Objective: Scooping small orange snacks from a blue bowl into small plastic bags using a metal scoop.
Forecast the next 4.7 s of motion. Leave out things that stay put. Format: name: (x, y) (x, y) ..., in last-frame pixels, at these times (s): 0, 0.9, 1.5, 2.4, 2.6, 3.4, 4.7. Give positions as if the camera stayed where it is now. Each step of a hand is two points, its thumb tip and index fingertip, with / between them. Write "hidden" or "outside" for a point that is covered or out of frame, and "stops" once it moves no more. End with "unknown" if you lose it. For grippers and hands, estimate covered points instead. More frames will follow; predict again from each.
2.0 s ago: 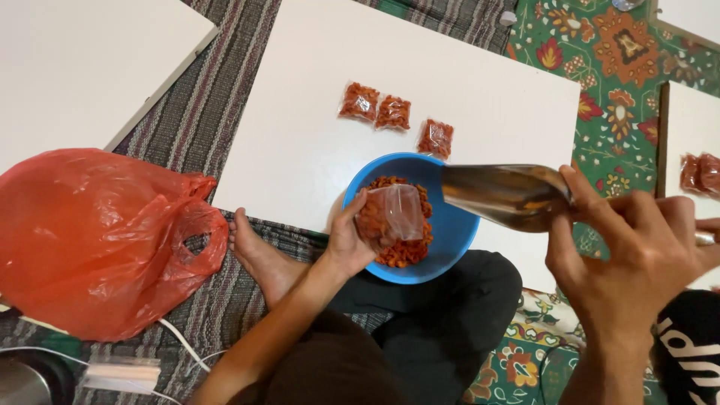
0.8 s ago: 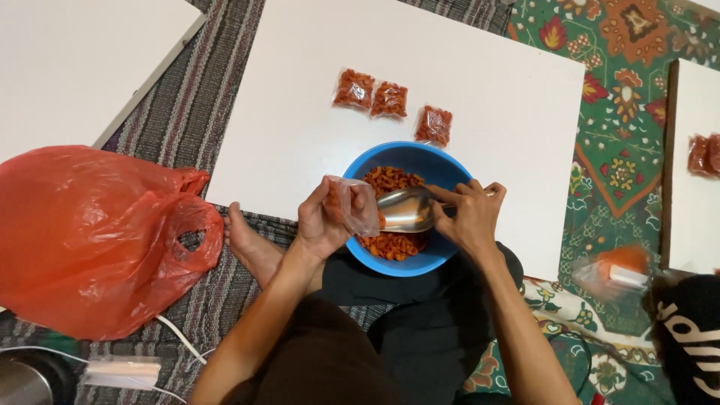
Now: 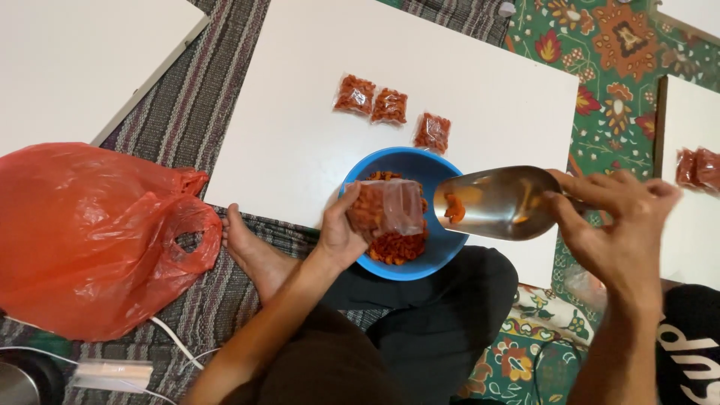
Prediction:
metal scoop: (515, 204) (433, 218) (468, 226) stops
small clear bag of orange snacks: (384, 208) (386, 204) (405, 207) (432, 207) (430, 191) (425, 218) (405, 218)
left hand: (358, 185)/(374, 183) (364, 178)/(386, 187) (388, 191)/(412, 188) (425, 227)/(436, 219) (427, 210)/(434, 193) (413, 246)/(419, 222) (399, 198)/(404, 201)
right hand: (543, 197)/(555, 178) (431, 235)/(447, 202) (395, 196)/(390, 174) (526, 171)/(550, 134) (460, 203)/(517, 143) (482, 185)/(465, 177) (429, 221)/(428, 216)

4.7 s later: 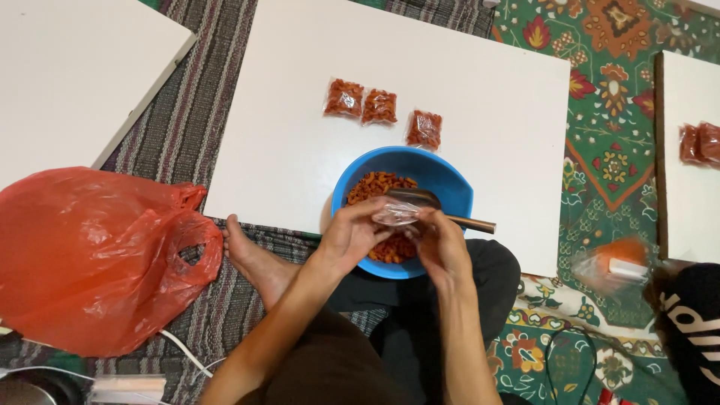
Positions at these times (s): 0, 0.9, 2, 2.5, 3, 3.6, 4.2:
metal scoop: (428, 206) (428, 206) (424, 207) (404, 205) (449, 194) (498, 184) (487, 195)
small clear bag of orange snacks: (396, 214) (398, 219) (350, 204) (349, 214) (363, 210) (393, 209) (388, 212)
left hand: (387, 195)/(394, 197) (390, 213)/(392, 208) (327, 181)/(354, 170) (334, 185)/(350, 186) (346, 185)/(355, 180) (381, 192)/(389, 184) (371, 197)/(385, 184)
right hand: (421, 215)/(421, 210) (414, 227)/(401, 222) (444, 208)/(438, 184) (417, 197)/(410, 183) (478, 185)/(468, 170) (533, 162)/(537, 145) (529, 163)/(523, 156)

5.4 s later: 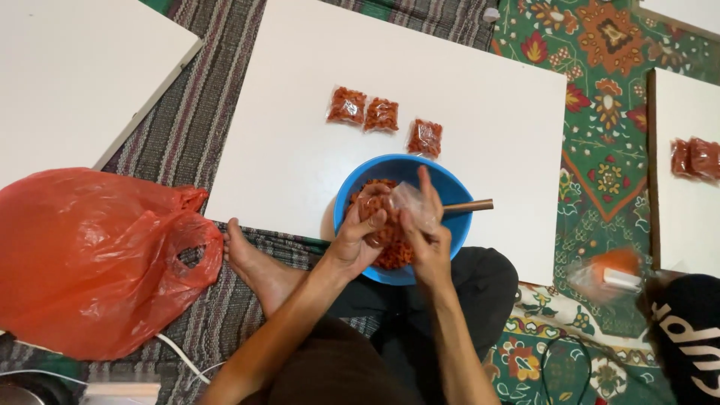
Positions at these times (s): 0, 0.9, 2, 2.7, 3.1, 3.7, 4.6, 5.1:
small clear bag of orange snacks: (394, 213) (402, 220) (384, 189) (398, 199) (402, 204) (405, 208) (413, 210) (405, 230)
left hand: (383, 210)/(384, 189) (389, 216)/(389, 202) (366, 182)/(366, 186) (417, 174)/(408, 169) (371, 232)/(360, 144) (403, 196)/(403, 204) (395, 207)/(388, 181) (399, 261)/(404, 219)
right hand: (401, 218)/(407, 185) (400, 249)/(433, 147) (454, 177)/(509, 151) (375, 237)/(382, 209) (401, 242)/(400, 211) (382, 243)/(407, 193) (406, 251)/(456, 200) (403, 250)/(415, 206)

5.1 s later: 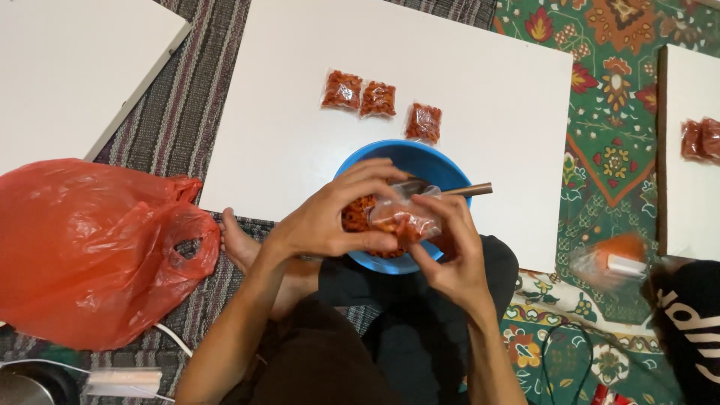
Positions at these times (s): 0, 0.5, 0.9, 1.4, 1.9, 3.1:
small clear bag of orange snacks: (405, 218) (386, 190) (324, 143) (338, 129) (341, 128) (335, 121)
left hand: (397, 251)/(403, 208) (385, 217)/(379, 175) (321, 150)/(312, 137) (343, 164)/(344, 126) (351, 161)/(352, 127) (315, 249)/(313, 236)
right hand: (404, 239)/(415, 194) (398, 208)/(407, 184) (414, 220)/(419, 202) (425, 239)/(428, 222) (433, 239)/(430, 230) (424, 259)/(422, 250)

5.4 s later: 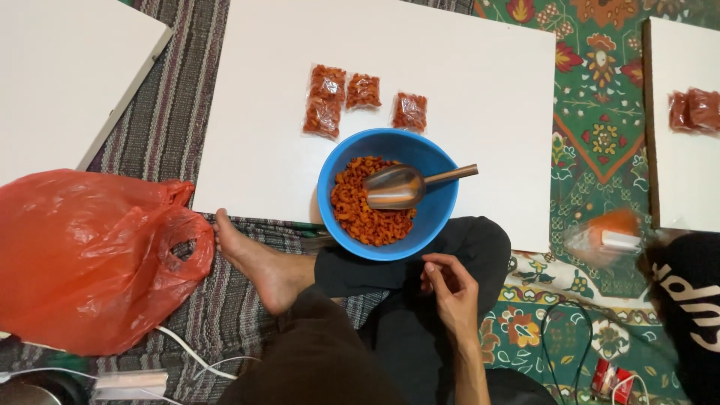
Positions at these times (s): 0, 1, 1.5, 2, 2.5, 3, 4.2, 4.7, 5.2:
small clear plastic bag: hidden (388, 200) (389, 179) (376, 187) (385, 200) (390, 205) (384, 216) (383, 222) (375, 215)
right hand: (427, 266)/(423, 258) (429, 213)/(429, 216) (407, 221)/(421, 224) (386, 211)/(390, 205) (407, 203)/(402, 207) (388, 208)/(407, 194) (403, 222)/(382, 208) (407, 233)/(399, 208) (405, 237)/(393, 207)

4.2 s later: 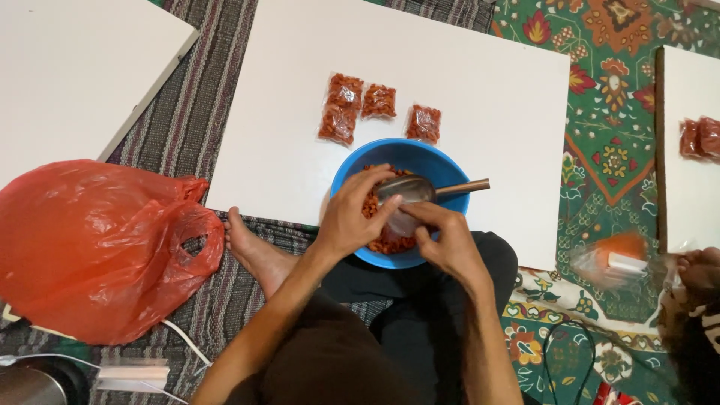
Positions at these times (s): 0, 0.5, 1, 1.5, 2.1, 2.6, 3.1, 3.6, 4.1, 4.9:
metal scoop: (419, 191) (419, 191) (419, 191) (419, 191) (416, 194) (425, 188) (431, 189) (441, 189) (478, 179) (437, 188)
small clear plastic bag: (402, 220) (400, 226) (393, 220) (393, 221) (355, 208) (356, 202) (348, 187) (351, 186) (377, 205) (388, 222)
left hand: (394, 197)/(393, 175) (396, 217)/(393, 203) (394, 222)/(392, 180) (389, 230)/(398, 210) (373, 220)/(368, 205) (357, 206)/(356, 199) (354, 199)/(355, 186) (359, 202)/(357, 177) (373, 218)/(382, 190) (393, 252)/(400, 223)
right hand: (419, 229)/(400, 213) (423, 239)/(417, 214) (420, 243)/(411, 212) (414, 243)/(406, 230) (430, 192)/(444, 179) (445, 173)/(439, 163) (442, 180)/(429, 172) (460, 178)/(450, 164) (510, 170)/(497, 149) (464, 154)/(434, 156)

